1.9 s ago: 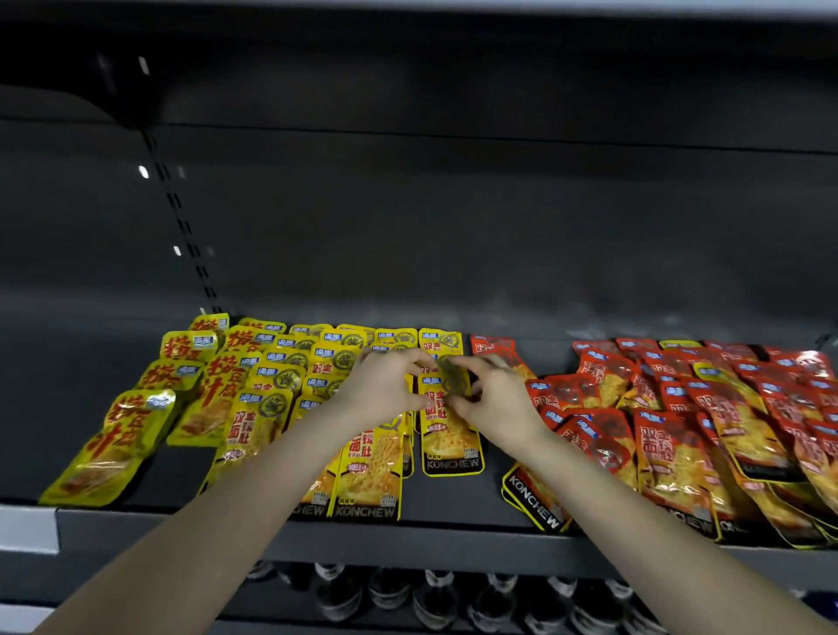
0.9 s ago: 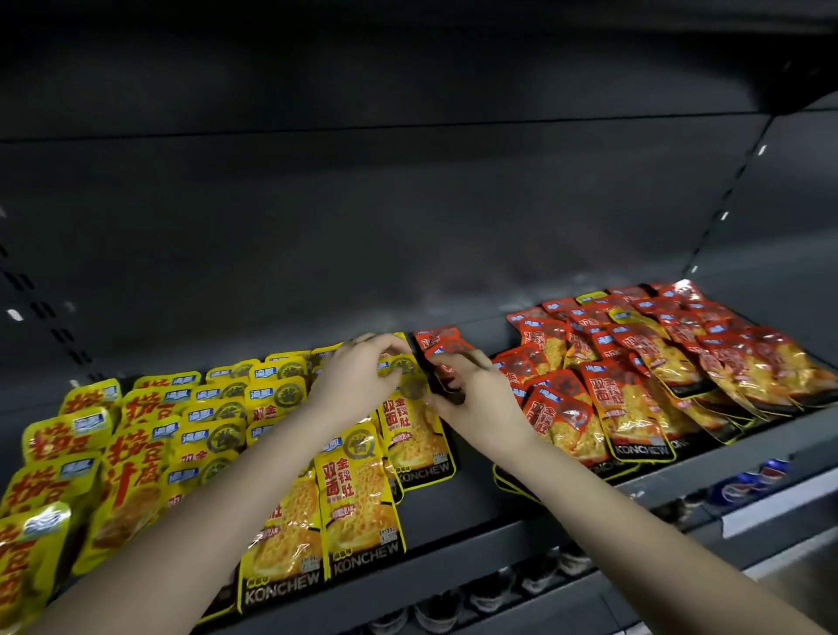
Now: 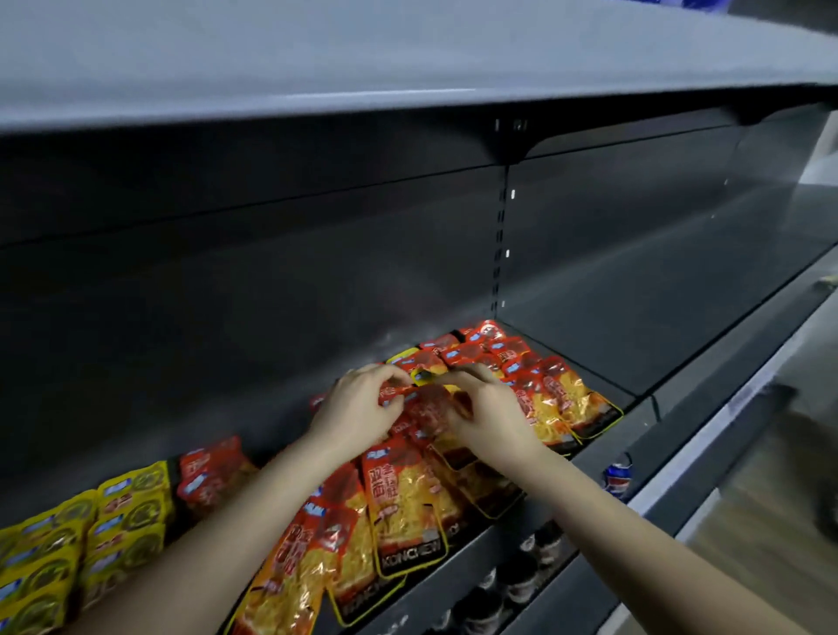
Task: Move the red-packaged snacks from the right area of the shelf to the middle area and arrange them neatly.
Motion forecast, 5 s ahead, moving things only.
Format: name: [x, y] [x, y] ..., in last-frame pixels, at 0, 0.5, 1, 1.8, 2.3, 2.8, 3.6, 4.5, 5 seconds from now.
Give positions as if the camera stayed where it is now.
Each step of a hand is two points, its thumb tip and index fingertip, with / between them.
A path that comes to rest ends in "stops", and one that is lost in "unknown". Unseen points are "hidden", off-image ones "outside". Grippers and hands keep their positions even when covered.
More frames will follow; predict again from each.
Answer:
yellow snack packet: [429, 382] [436, 383] [437, 388] [410, 334] [285, 410] [150, 552] outside outside outside
left hand: [399, 397]/[411, 383] [408, 373]/[421, 359] [416, 368]/[417, 356] [371, 293]/[374, 288] [236, 368]/[240, 353] [108, 489]/[124, 463] [90, 580]/[109, 569] [139, 524]/[156, 503] [299, 430]/[309, 417]
right hand: [441, 403]/[432, 378] [477, 372]/[454, 349] [444, 376]/[441, 378] [415, 296]/[403, 300] [287, 365]/[277, 374] [172, 489]/[159, 510] [150, 592]/[163, 555] [198, 536]/[185, 534] [352, 439]/[337, 436]

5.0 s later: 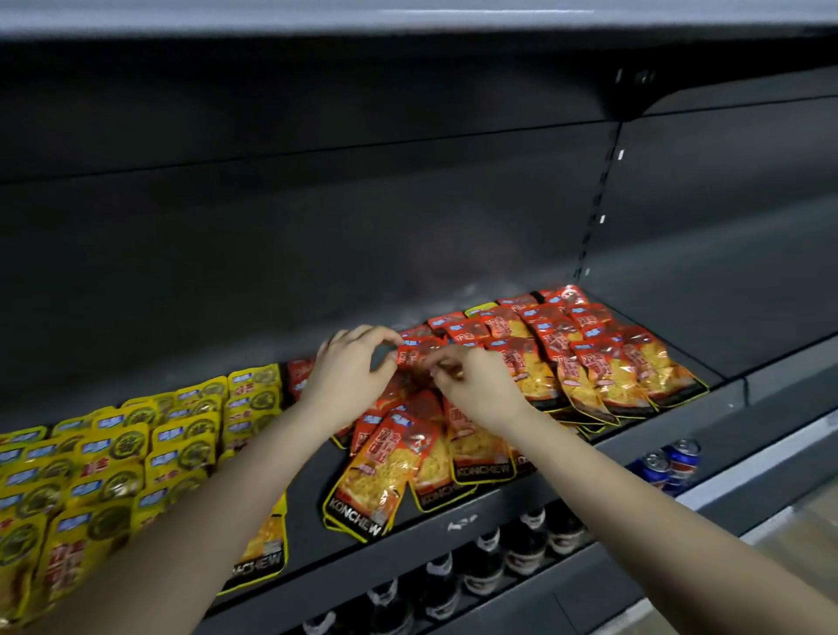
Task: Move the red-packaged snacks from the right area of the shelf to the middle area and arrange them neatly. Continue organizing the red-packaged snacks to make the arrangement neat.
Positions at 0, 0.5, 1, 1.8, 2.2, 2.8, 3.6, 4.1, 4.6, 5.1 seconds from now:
red snack packet: [528, 371] [528, 371] [526, 375] [375, 386] [303, 412] [323, 424] [308, 426] [309, 442] hidden hidden
red snack packet: hidden hidden hidden hidden hidden hidden hidden hidden [296, 434] [299, 408]
left hand: [393, 353]/[400, 344] [493, 348]/[497, 331] [509, 358]/[511, 335] [327, 353]/[344, 332] [267, 379]/[279, 360] [306, 402]/[310, 366] [303, 400]/[300, 349] [302, 412]/[287, 366] [311, 468]/[316, 389] [338, 444]/[297, 382]
right hand: [437, 368]/[423, 364] [517, 361]/[509, 342] [515, 371]/[515, 335] [361, 382]/[363, 336] [298, 405]/[299, 360] [320, 438]/[323, 342] [315, 418]/[313, 366] [304, 423]/[309, 368] [323, 466]/[336, 383] [329, 427]/[332, 387]

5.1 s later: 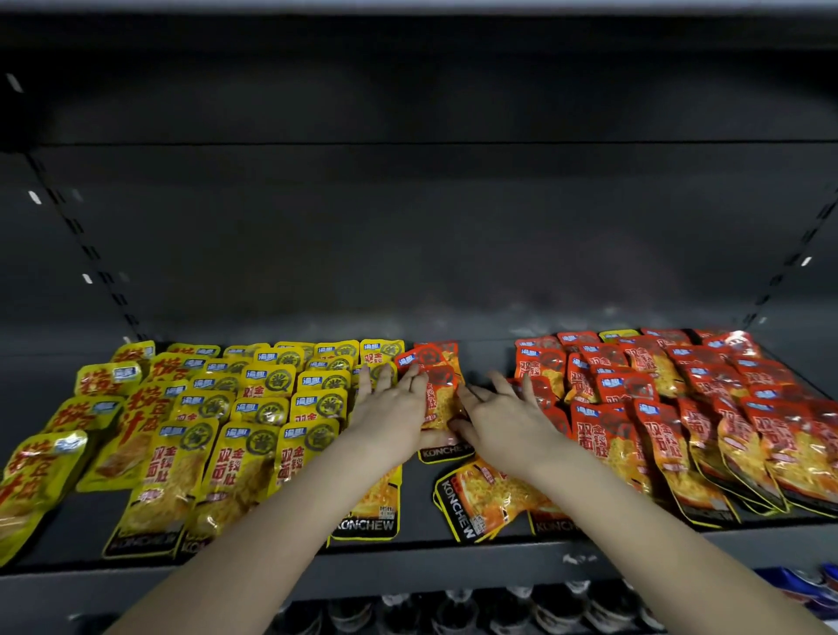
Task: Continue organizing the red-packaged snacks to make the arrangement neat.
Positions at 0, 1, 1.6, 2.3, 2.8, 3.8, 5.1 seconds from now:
red snack packet: [436, 390] [438, 407] [434, 415] [430, 404] stops
red snack packet: [487, 498] [487, 498] [487, 498] [510, 497] [482, 494] [433, 478] [426, 455]
red snack packet: hidden hidden hidden [521, 403] [521, 403] [521, 403] [504, 393]
left hand: [454, 433]/[424, 363] [447, 454]/[454, 366] [446, 438]/[445, 350] [532, 530]/[528, 448] [500, 461]/[515, 442] [433, 499]/[448, 435] [532, 445]/[498, 394]
right hand: [450, 415]/[456, 377] [438, 430]/[457, 377] [445, 406]/[457, 357] [526, 504]/[524, 448] [528, 484]/[539, 436] [463, 456]/[459, 418] [518, 436]/[519, 376]

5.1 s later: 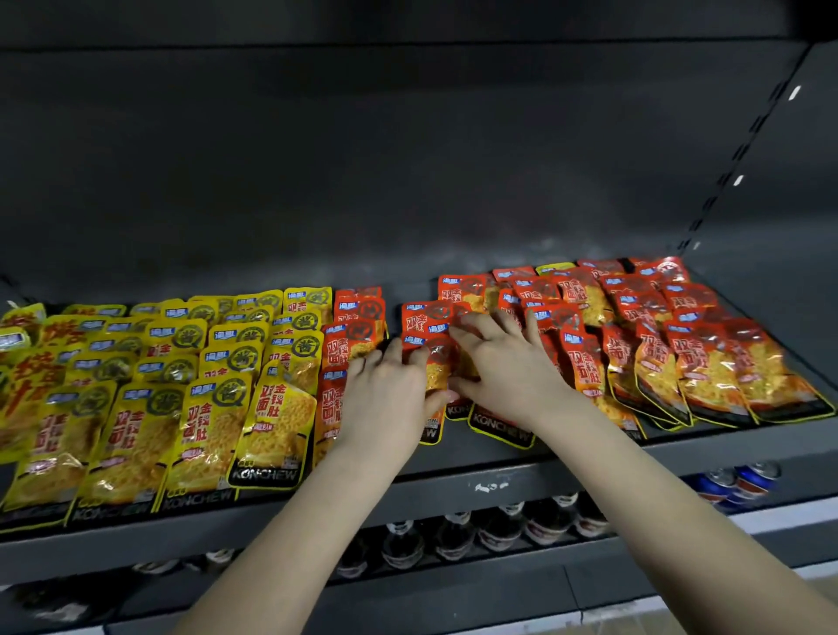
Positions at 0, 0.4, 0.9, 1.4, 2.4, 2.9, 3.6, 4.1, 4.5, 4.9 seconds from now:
red snack packet: [428, 334] [415, 306] [405, 298] [409, 290] [409, 290] [409, 290] [409, 290] hidden hidden hidden
red snack packet: [432, 380] [412, 339] [419, 356] [421, 366] [413, 327] stops
red snack packet: [504, 412] [479, 391] [479, 391] [479, 391] [501, 378] [475, 374] [412, 400] [408, 378] [408, 378] hidden
red snack packet: hidden hidden hidden hidden [498, 334] [498, 334] [498, 334] [499, 364] [503, 359] [471, 371]
left hand: [455, 384]/[424, 336] [434, 352]/[403, 316] [437, 370]/[410, 322] [434, 403]/[417, 336] [490, 405]/[484, 337] [475, 379]/[444, 360] [413, 410]/[399, 335] [504, 404]/[483, 329] [508, 395]/[502, 319] [467, 392]/[463, 312]
right hand: [444, 376]/[447, 316] [433, 341]/[430, 293] [427, 328]/[428, 276] [442, 332]/[423, 297] [515, 392]/[528, 328] [489, 370]/[476, 301] [431, 378]/[403, 347] [507, 403]/[511, 322] [505, 402]/[514, 317] [468, 400]/[473, 316]

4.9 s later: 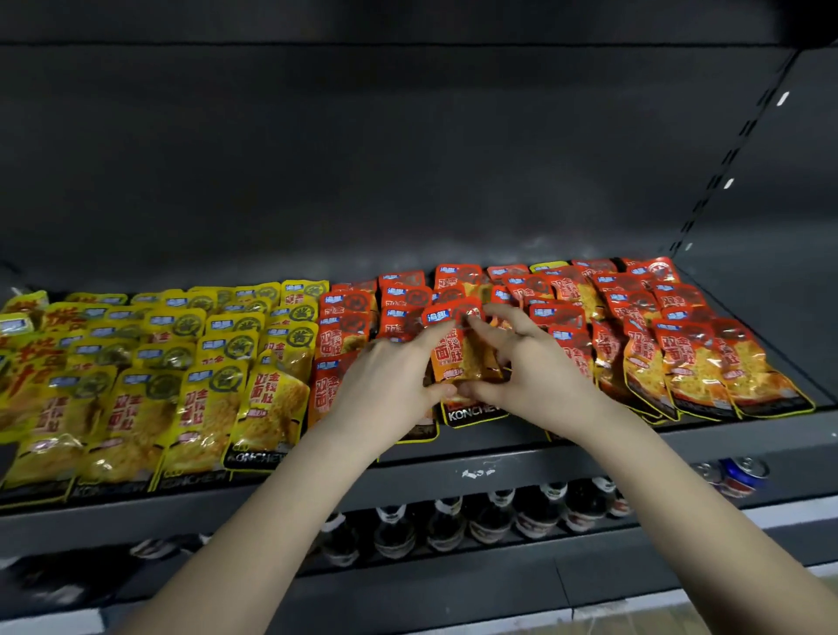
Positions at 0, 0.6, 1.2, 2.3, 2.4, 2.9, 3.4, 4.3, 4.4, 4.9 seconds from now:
red snack packet: [462, 360] [402, 401] [420, 403] stops
red snack packet: hidden [453, 325] [464, 318] [463, 324] [464, 321] [469, 316] [457, 323] [464, 316] [464, 316] hidden
red snack packet: hidden [551, 391] [551, 391] [551, 391] [551, 391] [551, 391] [551, 391] [569, 376] [562, 367] [482, 351]
left hand: [458, 380]/[456, 303] [401, 409]/[400, 342] [454, 349]/[452, 294] [468, 349]/[468, 287] [469, 344]/[462, 284] [475, 331]/[493, 291] [462, 336]/[475, 292] [555, 370]/[547, 300] [545, 359]/[543, 296] [465, 341]/[466, 281]
right hand: [459, 388]/[466, 308] [410, 438]/[426, 371] [472, 358]/[478, 293] [472, 319]/[471, 276] [482, 333]/[477, 275] [529, 310]/[523, 264] [545, 320]/[530, 282] [595, 375]/[566, 306] [583, 373]/[563, 303] [489, 377]/[496, 298]

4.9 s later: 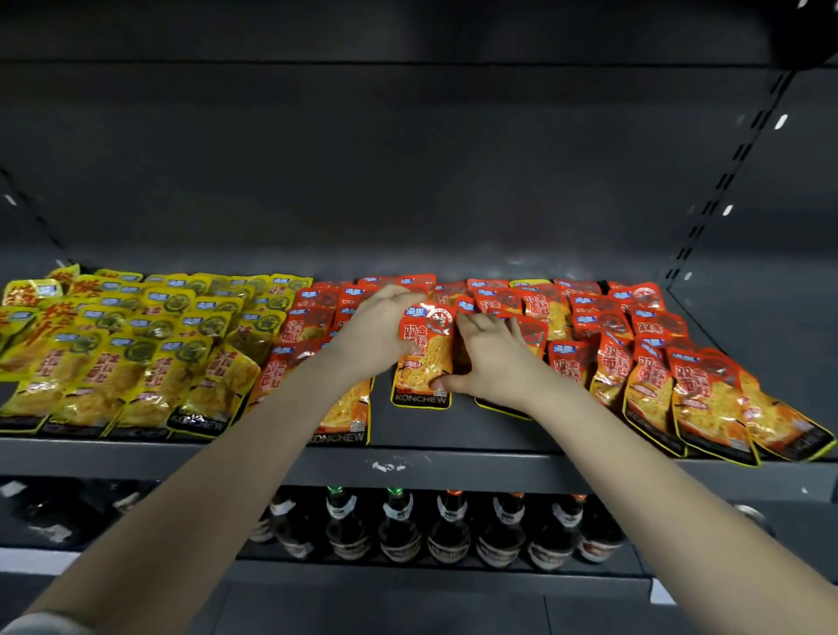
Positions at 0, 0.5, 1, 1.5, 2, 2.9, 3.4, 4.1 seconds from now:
red snack packet: [424, 355] [411, 342] [413, 344] [406, 318] stops
red snack packet: hidden [465, 319] [479, 320] [494, 337] [495, 342] [398, 382] [401, 370] [399, 370]
left hand: [415, 345]/[425, 287] [394, 330]/[404, 283] [424, 374]/[427, 312] [492, 362]/[492, 312] [487, 350]/[489, 299] [396, 396]/[401, 336] [400, 377]/[410, 328] [395, 376]/[410, 339]
right hand: [431, 382]/[454, 307] [427, 374]/[441, 323] [461, 369]/[461, 334] [494, 368]/[494, 318] [488, 375]/[490, 331] [401, 402]/[401, 351] [424, 384]/[425, 343] [428, 389]/[431, 348]

